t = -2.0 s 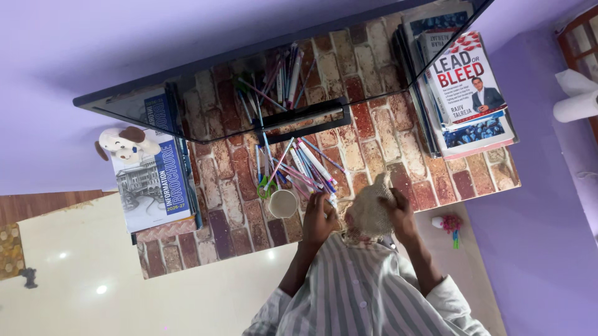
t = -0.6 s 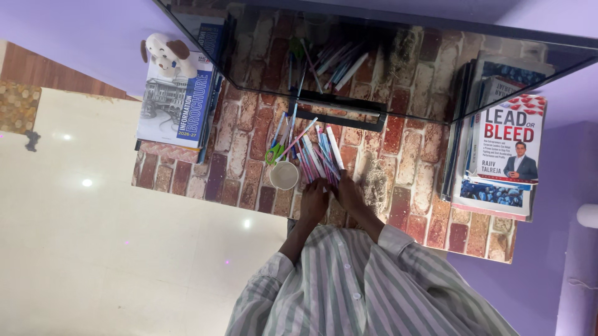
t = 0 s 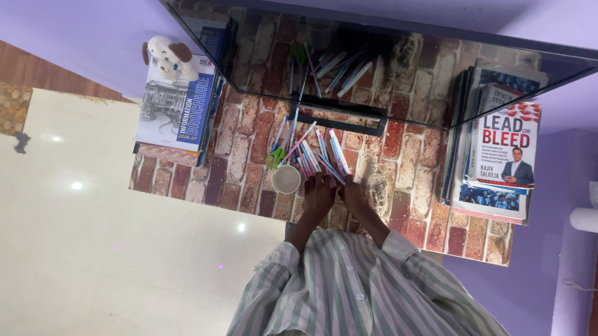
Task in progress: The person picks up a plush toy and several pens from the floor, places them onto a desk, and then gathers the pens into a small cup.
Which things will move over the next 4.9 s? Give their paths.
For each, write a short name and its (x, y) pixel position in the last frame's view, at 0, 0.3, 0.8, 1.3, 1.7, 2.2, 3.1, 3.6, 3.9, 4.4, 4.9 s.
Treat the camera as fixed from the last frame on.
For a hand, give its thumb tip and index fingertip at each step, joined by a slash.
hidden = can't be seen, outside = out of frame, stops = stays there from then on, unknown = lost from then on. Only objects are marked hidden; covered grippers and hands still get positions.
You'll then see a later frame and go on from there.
bunch of pink and blue pens: (323, 161) (342, 167) (371, 164) (367, 164) (355, 170) (354, 183) (349, 202) (380, 199) (422, 209) (432, 213) (428, 214)
left hand: (335, 189)/(328, 180) (336, 174)/(329, 167) (336, 175)/(324, 165) (349, 187)/(346, 190) (354, 196)/(350, 194) (331, 190)/(339, 182) (340, 169)/(334, 157) (398, 182)/(391, 195) (445, 214)/(434, 213) (451, 203)/(453, 213) (451, 223)/(456, 206)
right hand: (341, 189)/(348, 180) (352, 191)/(351, 187) (370, 185)/(367, 187) (368, 183)/(363, 186) (357, 184)/(353, 188) (365, 188)/(358, 194) (352, 220)/(353, 225) (361, 211)/(362, 208) (397, 205)/(408, 204) (406, 205)/(405, 208) (408, 201)/(408, 196)

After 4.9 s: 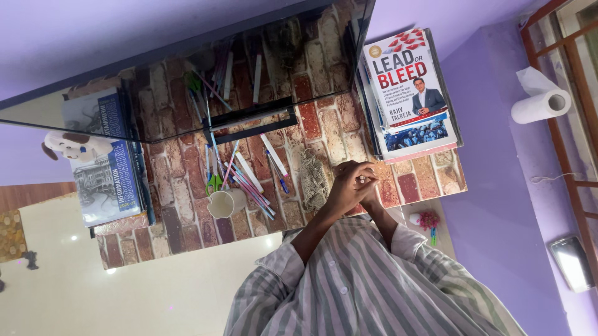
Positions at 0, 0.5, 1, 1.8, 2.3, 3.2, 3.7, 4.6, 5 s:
bunch of pink and blue pens: (362, 180) (358, 182) (355, 183) (352, 179) (355, 177) (348, 184) (341, 194) (350, 214) (349, 190)
left hand: (378, 181)/(374, 164) (377, 180)/(368, 175) (370, 182)/(367, 173) (371, 187)/(360, 160) (311, 186)/(330, 174) (320, 206)/(334, 206) (327, 220)/(333, 218) (366, 210)/(359, 208) (362, 187)/(356, 188)
right hand: (352, 173)/(351, 167) (344, 178)/(349, 168) (344, 181)/(344, 171) (342, 177)/(345, 169) (350, 156)/(357, 173) (342, 161)/(352, 178) (330, 177)/(343, 191) (343, 184)/(335, 196) (368, 181)/(356, 188)

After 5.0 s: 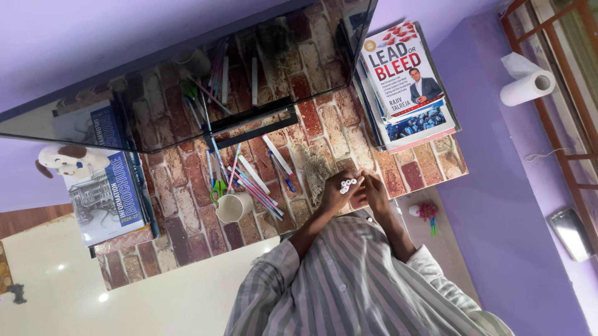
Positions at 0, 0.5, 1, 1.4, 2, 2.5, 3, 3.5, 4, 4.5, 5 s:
bunch of pink and blue pens: (349, 186) (344, 184) (348, 188) (351, 188) (354, 188) (358, 185) (338, 207) (334, 206) (334, 215) (289, 227) (218, 214)
left hand: (361, 181)/(355, 183) (355, 183)/(351, 174) (355, 186)/(352, 181) (356, 184)/(351, 185) (357, 185)/(357, 183) (368, 204)/(358, 210) (355, 210)/(352, 217) (349, 202)/(343, 209) (349, 209)/(344, 216) (299, 215)/(295, 236) (220, 203)/(227, 219)
right hand: (365, 175)/(354, 183) (335, 192)/(338, 168) (336, 186)/(339, 177) (335, 183)/(340, 175) (337, 184)/(345, 182) (342, 167)/(354, 176) (313, 171)/(320, 174) (307, 170)/(314, 177) (302, 182)/(311, 203) (265, 202)/(280, 213) (255, 174)/(254, 176)

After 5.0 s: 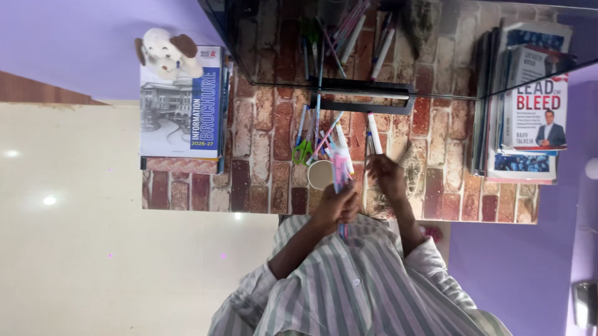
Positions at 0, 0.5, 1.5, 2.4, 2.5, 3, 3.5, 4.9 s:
bunch of pink and blue pens: (342, 191) (301, 175) (327, 142) (319, 142) (319, 142) (333, 150) (378, 191) (376, 179)
left hand: (353, 182)/(348, 201) (308, 161)/(307, 178) (345, 138)/(347, 134) (334, 133)/(333, 147) (335, 133)/(333, 148) (341, 143)/(339, 134) (380, 206)/(373, 197) (391, 187)/(390, 187)
right hand: (374, 162)/(363, 160) (348, 190)/(350, 181) (427, 171)/(425, 183) (396, 187)/(398, 202) (396, 187)/(396, 203) (403, 196)/(405, 198) (412, 185)/(406, 180) (367, 147)/(372, 134)

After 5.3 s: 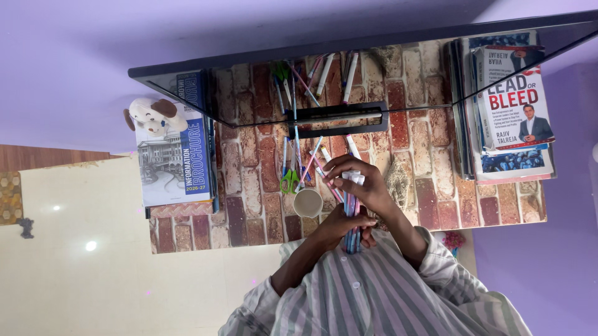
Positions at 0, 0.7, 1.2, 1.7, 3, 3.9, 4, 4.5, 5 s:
bunch of pink and blue pens: (352, 211) (277, 191) (287, 195) (308, 185) (331, 189) (346, 204) stops
left hand: (372, 220)/(370, 222) (293, 186)/(285, 189) (302, 191)/(296, 193) (324, 180)/(324, 179) (335, 179)/(343, 180) (361, 210)/(363, 210) (362, 212)/(362, 213) (364, 210)/(363, 210) (364, 211)/(367, 207)
right hand: (334, 183)/(329, 174) (330, 198)/(337, 187) (336, 190)/(341, 186) (355, 205)/(350, 219) (340, 171)/(343, 160) (330, 187)/(331, 161) (331, 183)/(332, 161) (348, 160)/(334, 160) (338, 169)/(337, 163)

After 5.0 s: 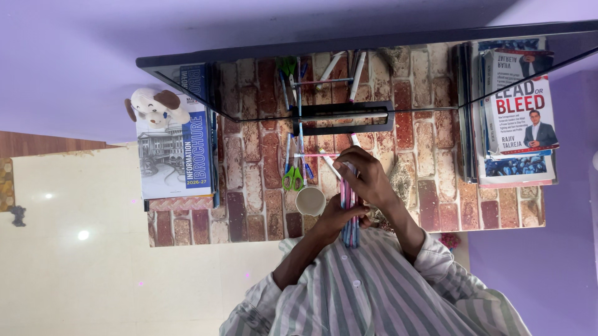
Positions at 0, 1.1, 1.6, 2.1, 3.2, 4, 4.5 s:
bunch of pink and blue pens: (349, 203) (349, 200) (348, 206) (298, 192) (276, 186) (321, 193) (327, 206)
left hand: (364, 209)/(367, 205) (358, 197)/(367, 197) (368, 206)/(364, 209) (315, 186)/(309, 190) (292, 177)/(289, 187) (338, 199)/(337, 199) (345, 213)/(344, 208)
right hand: (341, 166)/(339, 160) (346, 157)/(331, 142) (333, 171)/(326, 163) (319, 156)/(316, 148) (325, 155)/(325, 152) (315, 182)/(321, 161) (314, 186)/(308, 164)

